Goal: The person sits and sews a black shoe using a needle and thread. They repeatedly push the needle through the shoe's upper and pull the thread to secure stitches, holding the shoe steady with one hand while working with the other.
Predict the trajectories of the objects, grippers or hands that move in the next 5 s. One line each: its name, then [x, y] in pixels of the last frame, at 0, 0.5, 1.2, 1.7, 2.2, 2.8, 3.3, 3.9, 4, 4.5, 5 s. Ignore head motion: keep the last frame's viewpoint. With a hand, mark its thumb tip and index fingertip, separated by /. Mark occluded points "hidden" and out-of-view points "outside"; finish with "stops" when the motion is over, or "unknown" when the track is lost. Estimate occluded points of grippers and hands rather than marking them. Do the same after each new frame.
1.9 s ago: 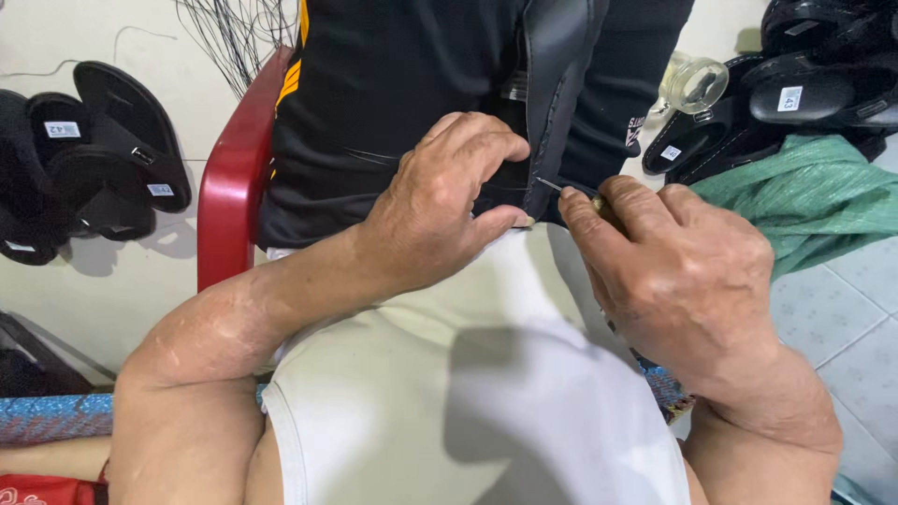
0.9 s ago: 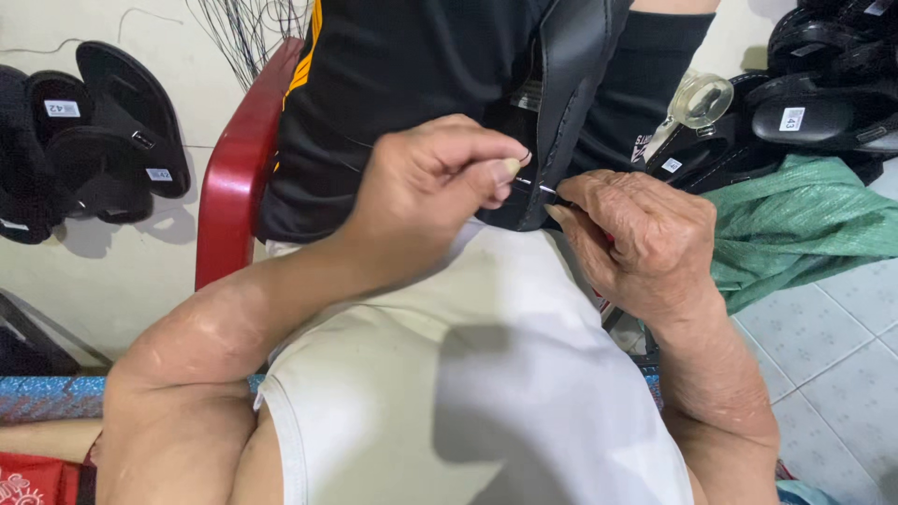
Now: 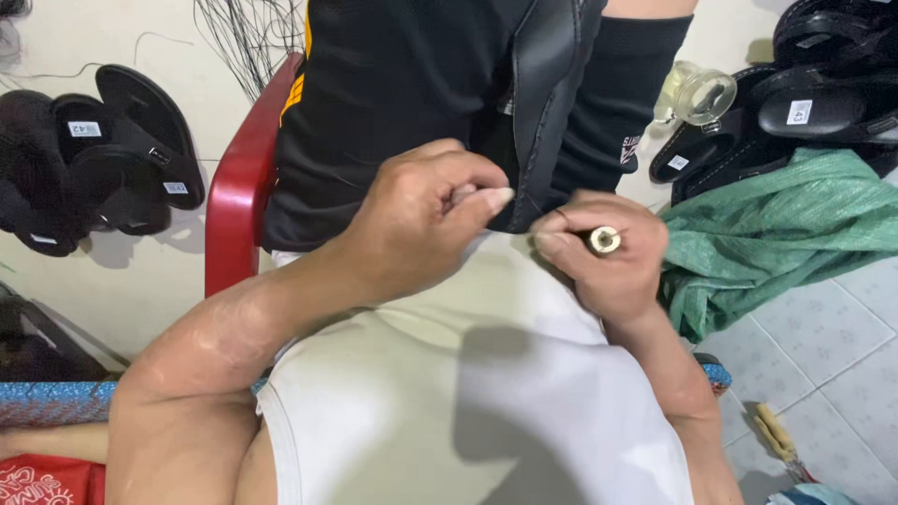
sewing awl: [605, 240] [677, 219] [896, 132] [659, 202] [655, 199] [573, 210] [585, 206] [559, 189] [557, 190] [566, 187] [588, 209]
black sewing thread: [525, 205] [539, 198] [391, 134] [587, 182] [602, 179] [377, 152] [377, 152] [377, 152] [377, 152] [513, 143] [535, 183]
left hand: [503, 193]/[501, 196] [503, 207]/[480, 229] [269, 68]/[232, 153] [504, 257]/[506, 262] [513, 189]/[520, 206] [109, 76]/[44, 51] [522, 227]/[518, 158] [516, 218]/[508, 156] [505, 220]/[511, 155] [498, 152]/[510, 149] [515, 177]/[520, 172]
right hand: [535, 229]/[538, 238] [612, 245]/[582, 214] [857, 114]/[859, 124] [624, 202]/[594, 164] [580, 204]/[592, 231] [564, 217]/[567, 204] [590, 198]/[569, 194] [550, 179]/[531, 182] [533, 182]/[535, 186] [552, 187]/[559, 178] [585, 217]/[592, 206]

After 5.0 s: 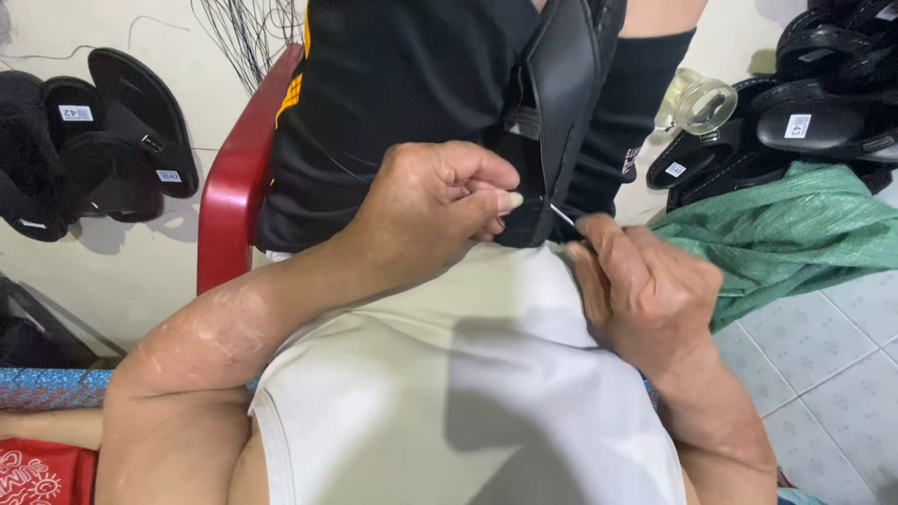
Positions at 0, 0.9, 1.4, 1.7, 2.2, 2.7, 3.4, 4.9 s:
sewing awl: [581, 230] [639, 278] [597, 242] [815, 111] [773, 198] [684, 182] [624, 233] [563, 199]
black sewing thread: [530, 198] [545, 218] [499, 213] [591, 164] [424, 151] [509, 201] [403, 167] [505, 181]
left hand: [510, 196]/[515, 191] [523, 191]/[476, 224] [502, 228]/[479, 251] [489, 203]/[478, 212] [400, 157]/[329, 23] [478, 188]/[466, 222] [165, 83]/[161, 110] [497, 214]/[484, 210]
right hand: [577, 238]/[585, 227] [569, 290]/[575, 292] [519, 235]/[512, 218] [750, 83]/[747, 89] [721, 173]/[711, 183] [641, 197]/[618, 219] [624, 241]/[629, 212] [551, 198]/[561, 192]

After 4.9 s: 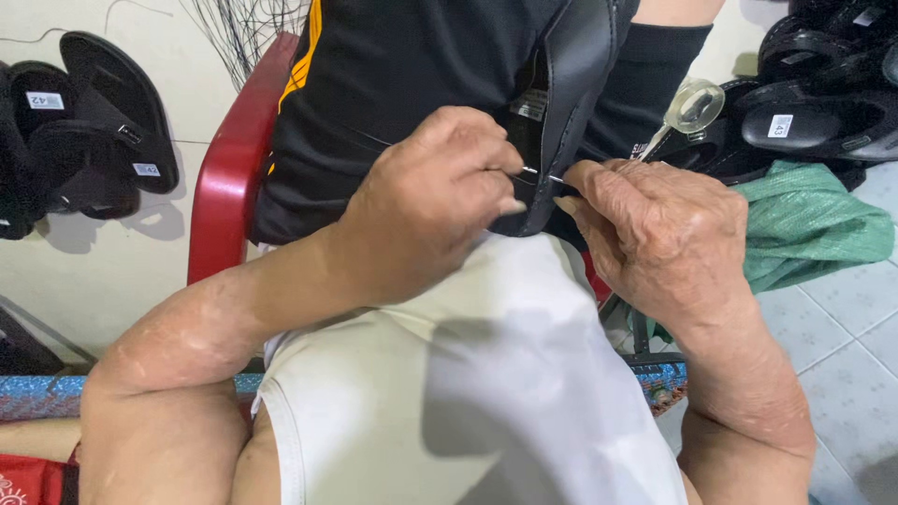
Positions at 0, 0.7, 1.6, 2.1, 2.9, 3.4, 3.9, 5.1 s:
sewing awl: [578, 187] [589, 190] [661, 270] [660, 221] [807, 175] [615, 209] [711, 206] [596, 199]
black sewing thread: [516, 170] [536, 175] [581, 191] [543, 198] [439, 150] [594, 167] [508, 166] [497, 168]
left hand: [518, 199]/[502, 196] [519, 185]/[523, 194] [539, 161]/[505, 191] [526, 206]/[497, 233] [371, 118]/outside [534, 238]/[523, 232] [504, 165]/[509, 192] [51, 74]/outside
right hand: [566, 186]/[576, 180] [579, 196]/[588, 186] [586, 262]/[601, 281] [569, 216]/[555, 195] [779, 134]/[768, 142] [593, 154]/[596, 151] [653, 195]/[622, 178] [587, 211]/[593, 194]

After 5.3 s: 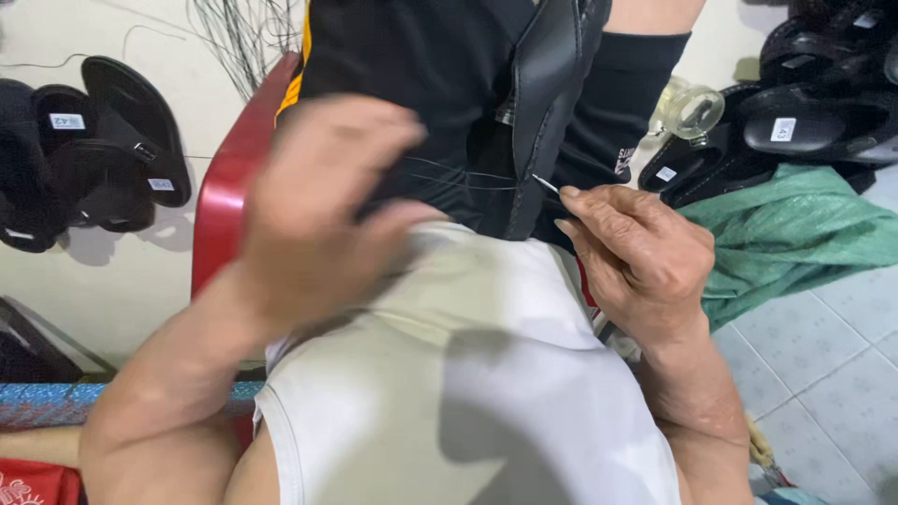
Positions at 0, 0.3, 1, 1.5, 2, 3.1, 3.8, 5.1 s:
sewing awl: [572, 198] [575, 194] [567, 169] [558, 177] [563, 176] [656, 265] [848, 68] [685, 207]
black sewing thread: [456, 174] [456, 174] [456, 174] [338, 147] [508, 162] [552, 189] [614, 126] [558, 193]
left hand: [434, 218]/[410, 131] [513, 224]/[515, 147] [517, 213]/[508, 148] [493, 204]/[493, 211] [505, 172]/[501, 182] [514, 154]/[499, 181] [486, 170]/[442, 217] [498, 181]/[507, 193]
right hand: [564, 213]/[569, 195] [567, 205]/[568, 190] [559, 153]/[532, 167] [548, 177]/[555, 172] [550, 180]/[560, 175] [581, 250]/[581, 259] [763, 38]/[774, 42] [602, 199]/[607, 226]

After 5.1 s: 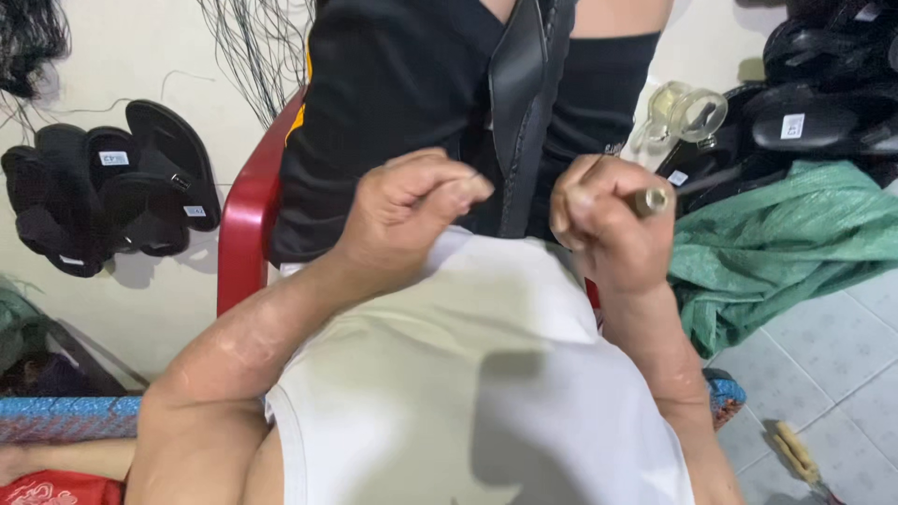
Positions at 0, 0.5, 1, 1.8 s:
black sandal: [522, 107] [530, 103] outside hidden
sewing awl: [651, 201] [533, 223] [707, 174] outside
black sewing thread: [526, 194] [471, 198] [542, 303] hidden
left hand: [472, 186]/[484, 196] [392, 199]/[411, 220] [446, 219]/[443, 279] unknown
right hand: [573, 198]/[583, 224] [486, 214]/[529, 167] [644, 156]/[656, 103] outside

